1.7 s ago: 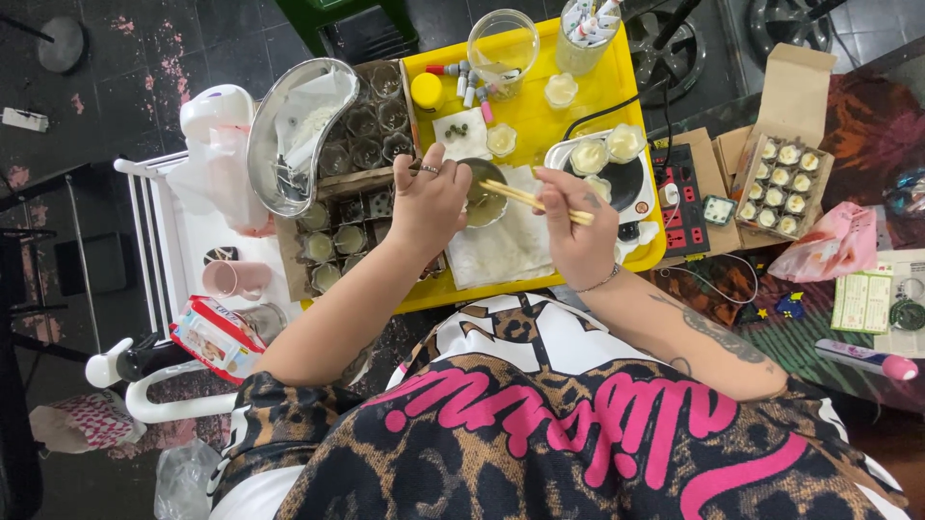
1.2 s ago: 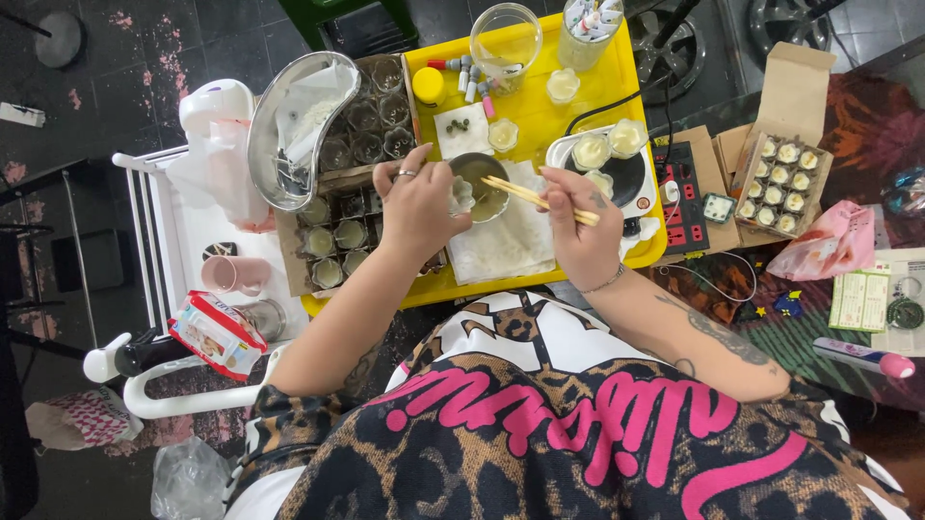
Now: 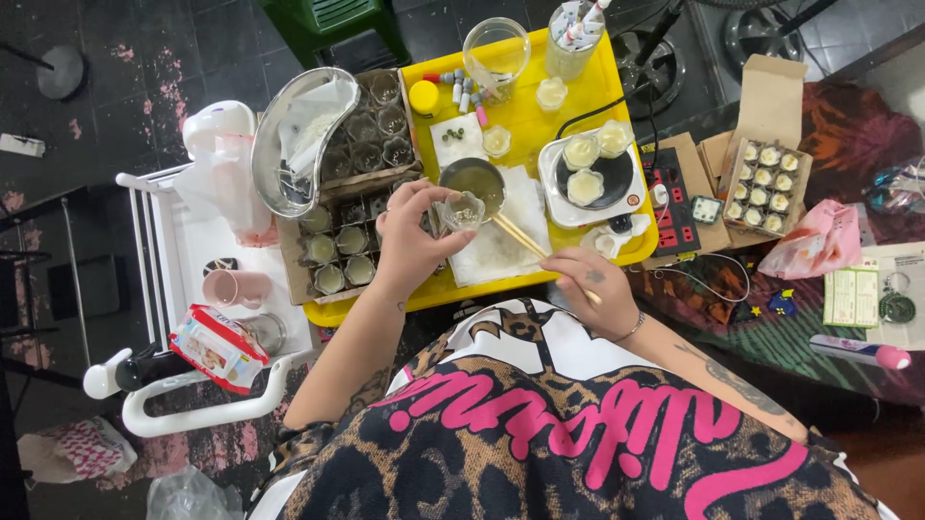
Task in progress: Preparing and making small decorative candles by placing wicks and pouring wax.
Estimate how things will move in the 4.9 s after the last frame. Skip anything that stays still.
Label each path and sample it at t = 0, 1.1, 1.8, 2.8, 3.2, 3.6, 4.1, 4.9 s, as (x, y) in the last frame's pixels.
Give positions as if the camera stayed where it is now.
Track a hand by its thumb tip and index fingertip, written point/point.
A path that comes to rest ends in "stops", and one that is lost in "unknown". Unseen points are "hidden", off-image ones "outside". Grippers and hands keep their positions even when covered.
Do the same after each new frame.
pair of wooden chopsticks: (542, 256) (562, 236) (550, 226) (535, 216) (540, 192) (505, 171) (514, 224) (515, 222)
left hand: (470, 239)/(454, 200) (469, 234)/(448, 203) (460, 231)/(434, 206) stops
right hand: (558, 278)/(547, 266) (588, 255)/(571, 238) (571, 210)/(553, 209) (525, 223)/(506, 202) (537, 181)/(526, 162) (492, 156)/(484, 140) (501, 222)/(489, 210) (512, 224)/(505, 209)

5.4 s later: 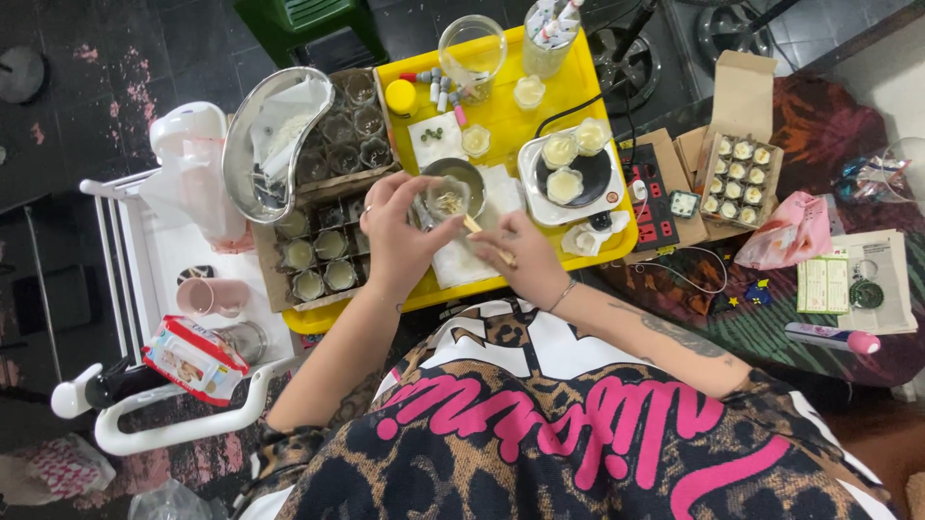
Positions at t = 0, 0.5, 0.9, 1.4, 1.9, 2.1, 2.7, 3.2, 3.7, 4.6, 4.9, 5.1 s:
pair of wooden chopsticks: (484, 237) (496, 256) (495, 254) (496, 260) (493, 242) (493, 241) (496, 245) (497, 245) (496, 244) (476, 205) (475, 213) (472, 218)
clear glass votive with wick tabs: (447, 198) (608, 186) (604, 186) (600, 180) stops
glass votive with pale yellow wax: (591, 136) (591, 136) (591, 136) (591, 136) (591, 136) (612, 143) (615, 146) (614, 146) (622, 128) (451, 275) (460, 269) (465, 265)
left hand: (457, 223)/(435, 188) (611, 215)/(620, 176) (603, 208)/(612, 175) (596, 202)/(611, 171) (592, 157)/(612, 126) (582, 160)/(602, 134) (588, 158)/(601, 142) (584, 162)/(599, 143) (597, 155)/(610, 119) (454, 297)/(443, 248) (465, 288)/(450, 248) (472, 282)/(458, 244)
right hand: (479, 256)/(475, 240) (488, 263)/(483, 248) (487, 266)/(480, 254) (488, 269)/(489, 266) (491, 266)/(487, 262) (491, 266)/(485, 263) (492, 266)/(487, 263) (492, 265)/(487, 264) (493, 267)/(487, 264) (489, 201)/(476, 210) (483, 205)/(483, 220) (476, 214)/(478, 227)

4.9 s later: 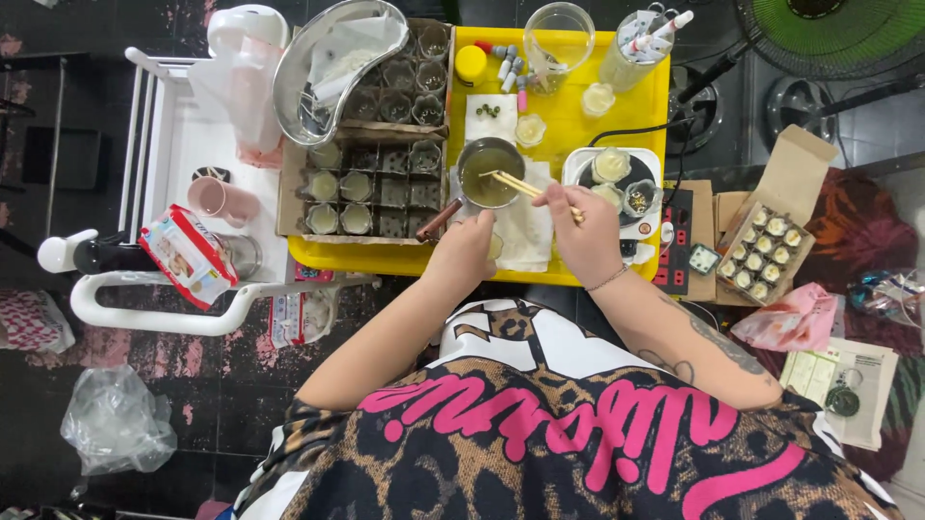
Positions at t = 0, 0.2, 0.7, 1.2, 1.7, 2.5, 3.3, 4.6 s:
pair of wooden chopsticks: (536, 194) (532, 197) (549, 187) (553, 184) (546, 239) (532, 241) (540, 234) (529, 245)
left hand: (487, 266)/(489, 222) (496, 263)/(497, 221) (503, 255)/(493, 224) (506, 255)/(491, 226) stops
right hand: (549, 188)/(540, 204) (540, 193)/(533, 208) (554, 169)/(551, 193) (570, 164)/(560, 192) (556, 219)/(555, 251) (529, 232)/(541, 253) (540, 214)/(548, 244) (519, 241)/(535, 252)

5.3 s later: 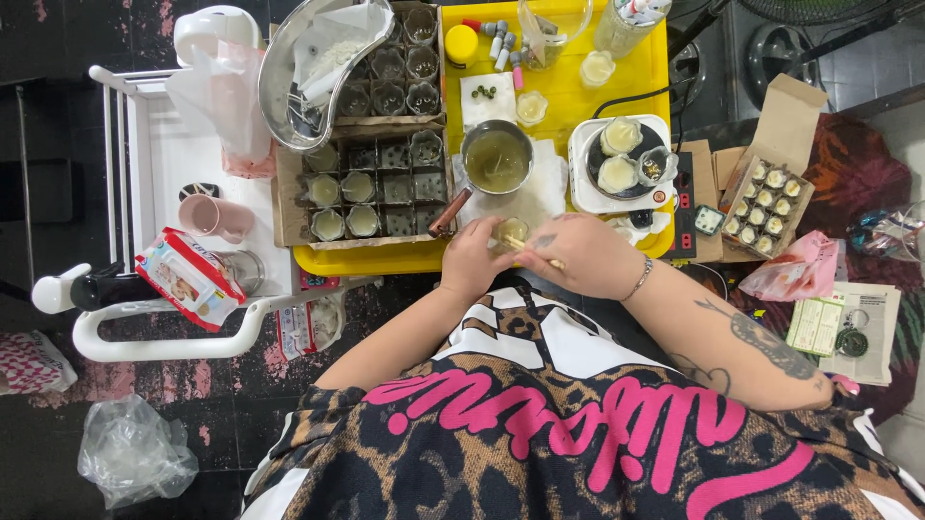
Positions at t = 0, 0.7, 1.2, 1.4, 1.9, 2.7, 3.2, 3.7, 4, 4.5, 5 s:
pair of wooden chopsticks: (535, 253) (536, 229) (556, 204) (559, 226) (550, 243) (555, 223) (546, 230) (547, 234) (549, 234) (549, 245) (592, 225)
right hand: (521, 263)/(530, 260) (527, 229)/(540, 232) (562, 164)/(566, 197) (568, 194)/(564, 218) (543, 237)/(557, 245) (554, 210)/(562, 230) (539, 215)/(551, 228) (541, 219)/(553, 229) (539, 219)/(550, 228) (542, 248)/(554, 245) (612, 200)/(607, 222)

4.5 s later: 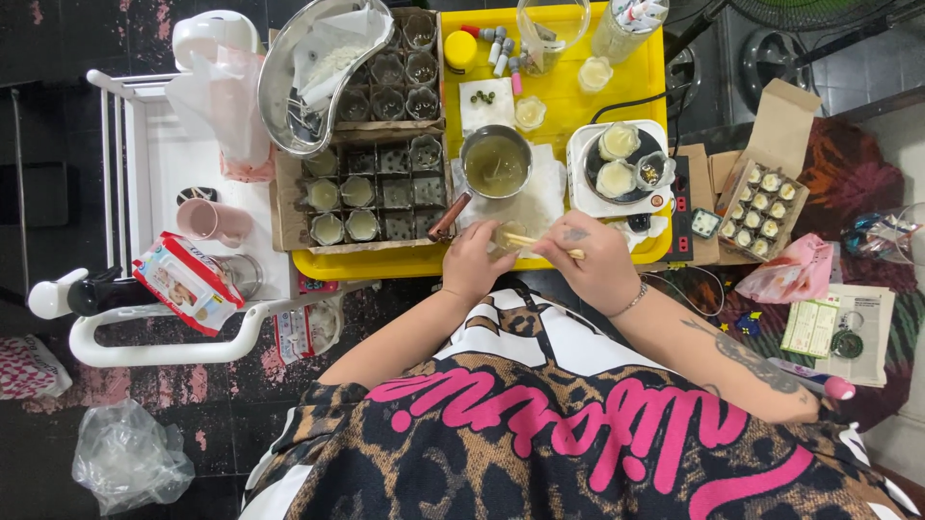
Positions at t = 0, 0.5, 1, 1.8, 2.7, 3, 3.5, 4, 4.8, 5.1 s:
pair of wooden chopsticks: (543, 246) (585, 225) (573, 200) (574, 186) (583, 180) (581, 158) (568, 163) (565, 165) (561, 176) (561, 177)
glass votive with pale yellow wax: (509, 235) (509, 236) (492, 204) (497, 178) (493, 167) (482, 161) (476, 165) stops
left hand: (513, 254)/(499, 224) (517, 253)/(501, 222) (501, 224)/(483, 197) (484, 200)/(481, 170) (484, 187)/(482, 149) (476, 180)/(476, 141) (470, 184)/(469, 152) stops
right hand: (536, 248)/(548, 246) (605, 200)/(600, 221) (599, 173)/(589, 197) (609, 166)/(588, 189) (634, 165)/(606, 187) (648, 126)/(617, 158) (637, 131)/(606, 164) (615, 145)/(588, 172) (619, 160)/(594, 186) (621, 163)/(594, 186)

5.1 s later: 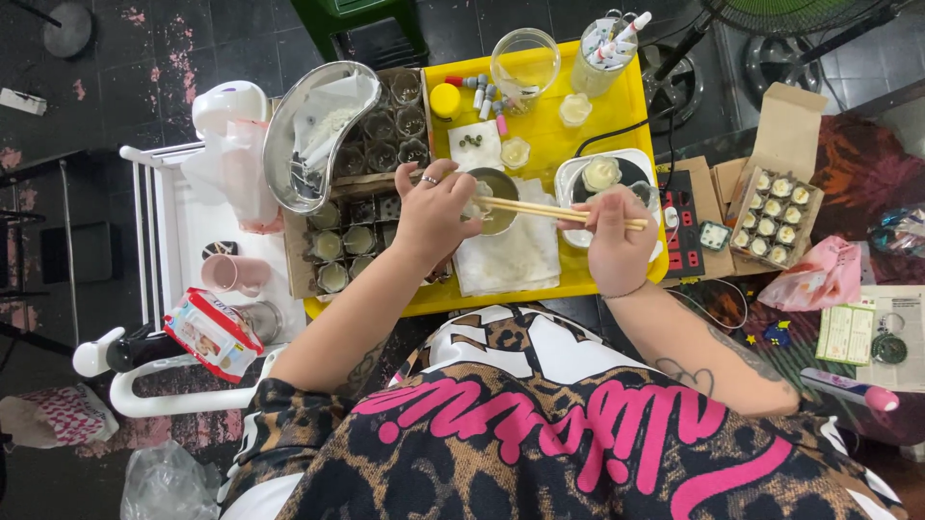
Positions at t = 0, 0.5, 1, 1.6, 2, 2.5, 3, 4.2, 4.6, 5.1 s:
pair of wooden chopsticks: (559, 212) (569, 202) (568, 210) (564, 183) (564, 193) (552, 209) (564, 209) (545, 224) (554, 223) (542, 220)
glass votive with pale yellow wax: (477, 201) (485, 208) (481, 207) (476, 205) (471, 206) (475, 208) (485, 212) (495, 217) (485, 211) (471, 211)
left hand: (475, 218)/(468, 191) (468, 220)/(472, 185) (473, 192)/(469, 189) (473, 224)/(474, 193) (467, 221)/(469, 195) (463, 219)/(470, 194) (469, 206)/(480, 195) (479, 199)/(484, 205) (469, 195)/(477, 196) (459, 198)/(465, 198)
right hand: (614, 196)/(592, 218) (618, 176)/(600, 203) (608, 184)/(592, 214) (624, 147)/(599, 180) (630, 162)/(602, 191) (584, 192)/(566, 207) (600, 185)/(581, 202) (547, 210)/(550, 226) (583, 210)/(566, 227) (574, 203)/(557, 222)

